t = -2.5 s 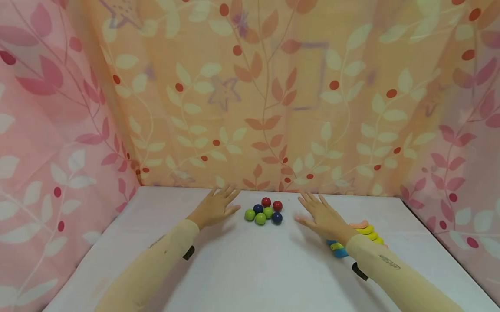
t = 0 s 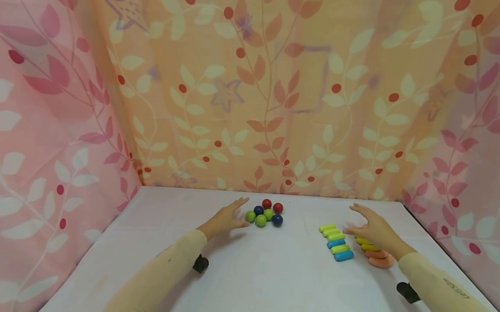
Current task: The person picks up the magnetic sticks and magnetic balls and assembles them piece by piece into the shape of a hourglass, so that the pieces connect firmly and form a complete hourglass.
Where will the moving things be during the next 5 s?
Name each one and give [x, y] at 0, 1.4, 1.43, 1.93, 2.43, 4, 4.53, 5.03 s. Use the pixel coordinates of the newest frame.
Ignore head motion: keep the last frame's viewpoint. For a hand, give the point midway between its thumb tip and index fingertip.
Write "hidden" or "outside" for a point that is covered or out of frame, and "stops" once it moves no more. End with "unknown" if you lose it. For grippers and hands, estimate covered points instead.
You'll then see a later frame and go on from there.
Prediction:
peach curved magnetic stick: [359, 229] [359, 229] [359, 229] [359, 229] [359, 229] [357, 228] [358, 220] [337, 226]
right hand: [347, 220] [375, 218] [375, 218] [373, 221] unknown

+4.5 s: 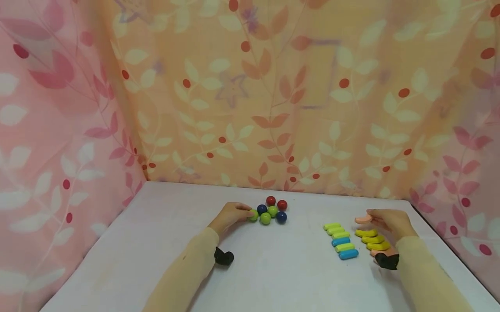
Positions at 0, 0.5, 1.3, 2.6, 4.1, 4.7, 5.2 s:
light green magnetic ball: [253, 215] [252, 219] [254, 230] [261, 237] [259, 232] stops
peach curved magnetic stick: [363, 219] [342, 224] [305, 234] [283, 240] [272, 241] stops
left hand: [252, 213] [250, 218] [253, 229] [259, 236] [258, 233] stops

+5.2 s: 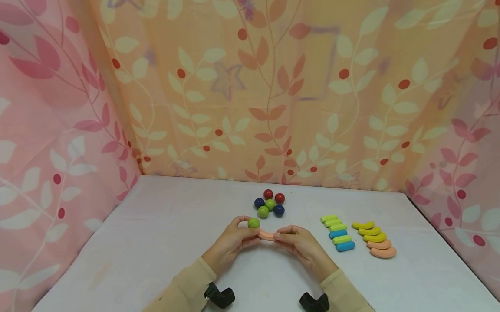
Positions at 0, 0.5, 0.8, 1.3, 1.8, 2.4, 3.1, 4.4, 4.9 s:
light green magnetic ball: [254, 224] [254, 221] [251, 220] [250, 218] [250, 218] [247, 217] [251, 218] [253, 212] [254, 212]
peach curved magnetic stick: [267, 236] [267, 235] [266, 234] [264, 233] [264, 233] [259, 231] [258, 235] [256, 228] [256, 228]
dark blue magnetic ball: [279, 211] [279, 211] [279, 211] [279, 211] [279, 210] [280, 224] [275, 239] [270, 238] [269, 239]
right hand: [275, 234] [274, 235] [279, 229] [284, 213] [279, 209] [280, 223] [274, 238] [270, 236] [269, 237]

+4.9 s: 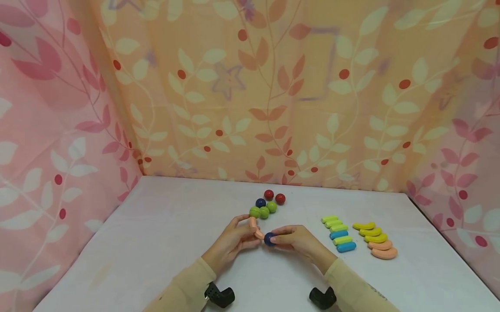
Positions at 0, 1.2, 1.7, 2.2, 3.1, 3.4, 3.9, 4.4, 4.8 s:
yellow curved magnetic stick: [364, 226] [364, 226] [364, 226] [364, 226] [361, 223] [358, 221] [343, 224] [327, 227] [313, 230]
right hand: [270, 238] [356, 211] [374, 214] unknown

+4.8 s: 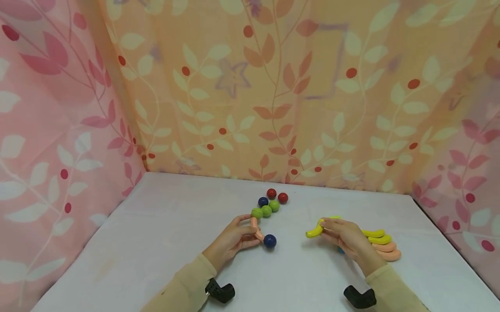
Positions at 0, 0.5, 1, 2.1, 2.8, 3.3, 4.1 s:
light green magnetic ball: [257, 213] [251, 209] [251, 209] [251, 208] [252, 206] [251, 205] [251, 212]
peach curved magnetic stick: [256, 230] [252, 225] [251, 224] [251, 224] [249, 221] [247, 219] [246, 227]
dark blue magnetic ball: [270, 241] [267, 234] [266, 234] [264, 236] [261, 233] [258, 233] [255, 238]
yellow curved magnetic stick: [316, 231] [293, 231] [287, 234] [279, 237] [276, 236] [274, 237] [271, 242]
right hand: [322, 222] [302, 223] [295, 225] [288, 227] [286, 228] [285, 229] [281, 235]

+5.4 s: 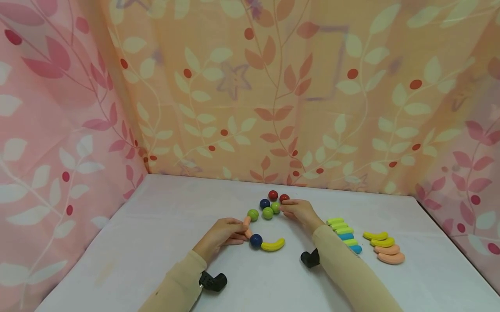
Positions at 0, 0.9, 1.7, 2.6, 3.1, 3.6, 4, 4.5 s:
light green magnetic ball: [275, 208] [283, 212] [294, 224] [291, 231] [288, 238] [286, 238] stops
left hand: [246, 228] [240, 222] [272, 235] [276, 248] [278, 249] [256, 221] [245, 228] [245, 236]
right hand: [280, 205] [283, 211] [294, 221] [292, 226] [287, 233] [286, 236] stops

